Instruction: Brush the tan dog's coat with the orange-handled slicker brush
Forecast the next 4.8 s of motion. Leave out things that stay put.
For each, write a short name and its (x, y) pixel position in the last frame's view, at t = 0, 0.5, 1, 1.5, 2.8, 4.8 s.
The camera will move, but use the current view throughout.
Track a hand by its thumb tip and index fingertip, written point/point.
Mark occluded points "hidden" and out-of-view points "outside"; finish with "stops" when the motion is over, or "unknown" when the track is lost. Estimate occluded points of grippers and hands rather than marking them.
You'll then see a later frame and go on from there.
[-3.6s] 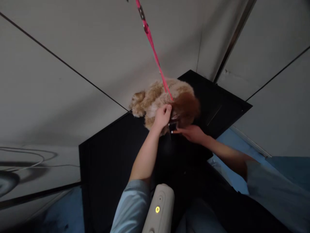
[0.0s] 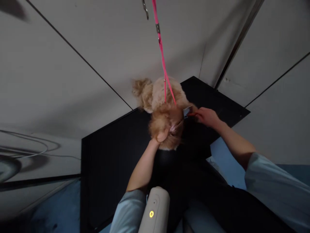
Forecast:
orange-handled slicker brush: (189, 113) (185, 114) (174, 126) (186, 104) (182, 147) (199, 137)
left hand: (171, 126)/(171, 126) (173, 127)/(176, 129) (171, 130)/(172, 132) (171, 131)/(173, 132) (164, 128)/(171, 131) (185, 125)/(190, 124)
right hand: (194, 119)/(191, 118) (191, 115)/(187, 113) (187, 118)/(184, 118) (187, 108)/(186, 106) (187, 152)/(187, 155) (202, 144)/(203, 148)

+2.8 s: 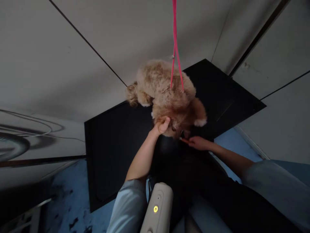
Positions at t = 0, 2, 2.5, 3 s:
orange-handled slicker brush: (185, 138) (203, 129) (216, 120) (221, 112)
left hand: (168, 117)/(175, 121) (190, 116)/(196, 114) (183, 117)/(188, 115) (175, 118)/(182, 114)
right hand: (189, 142)/(190, 146) (207, 136)/(207, 140) (220, 124)/(218, 126) (216, 116)/(217, 118)

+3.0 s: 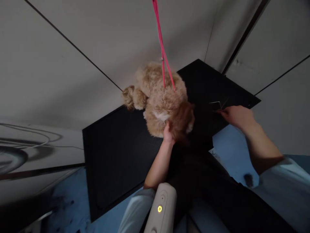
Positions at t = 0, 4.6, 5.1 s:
orange-handled slicker brush: (217, 109) (199, 128) (202, 130)
fluffy tan dog: (163, 97) (170, 91) (170, 91)
left hand: (171, 119)/(178, 114) (192, 117)/(193, 118) unknown
right hand: (212, 114)/(214, 115) (196, 136)/(197, 140) (202, 138)/(202, 143)

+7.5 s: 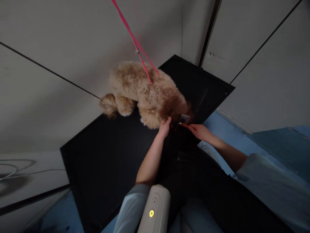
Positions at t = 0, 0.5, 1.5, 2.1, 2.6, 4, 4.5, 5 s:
orange-handled slicker brush: (184, 123) (186, 124) (203, 114) (180, 108) (187, 110) (176, 136) (180, 121) (185, 131)
left hand: (170, 115)/(169, 114) (168, 116)/(167, 114) (159, 115)/(159, 112) (162, 117)/(161, 113) (164, 118)/(164, 116) unknown
right hand: (189, 127)/(189, 132) (191, 127)/(191, 130) (198, 115)/(203, 117) (185, 110)/(187, 114) (190, 115)/(192, 119) (179, 144)/(182, 146) (181, 135)/(183, 137) (186, 138)/(188, 141)

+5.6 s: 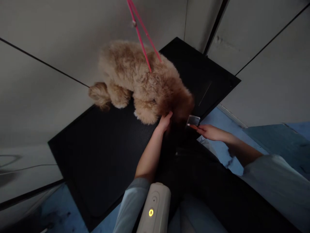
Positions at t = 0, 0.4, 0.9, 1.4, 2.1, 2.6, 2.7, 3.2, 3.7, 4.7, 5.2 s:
orange-handled slicker brush: (193, 124) (197, 128) (202, 121) (197, 117) (195, 116) (199, 119) (197, 116) (186, 117) (185, 113) (188, 120) (192, 127)
left hand: (172, 110)/(172, 108) (173, 111)/(173, 109) (176, 111)/(175, 110) (175, 112)/(174, 109) (173, 111)/(172, 110) (173, 111)/(170, 109) (175, 111)/(171, 108) (175, 111)/(173, 108) (175, 111)/(175, 110) (175, 111)/(174, 108) (178, 113)/(176, 110)
right hand: (192, 129)/(195, 133) (197, 131)/(197, 132) (202, 127)/(200, 127) (200, 125)/(198, 125) (198, 120)/(198, 125) (200, 122)/(201, 128) (199, 121)/(199, 127) (193, 124)/(193, 130) (191, 122)/(191, 126) (189, 131)/(191, 134) (188, 133)/(192, 136)

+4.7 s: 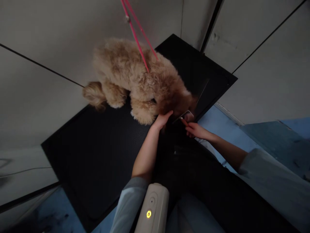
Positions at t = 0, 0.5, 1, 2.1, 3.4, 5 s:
orange-handled slicker brush: (185, 119) (189, 126) (185, 128) (190, 134) (184, 120) (187, 137)
right hand: (186, 130)/(188, 133) (186, 132)/(189, 135) (185, 131)/(188, 135) (186, 138)/(190, 141) (182, 130)/(185, 133) (184, 139)/(188, 142)

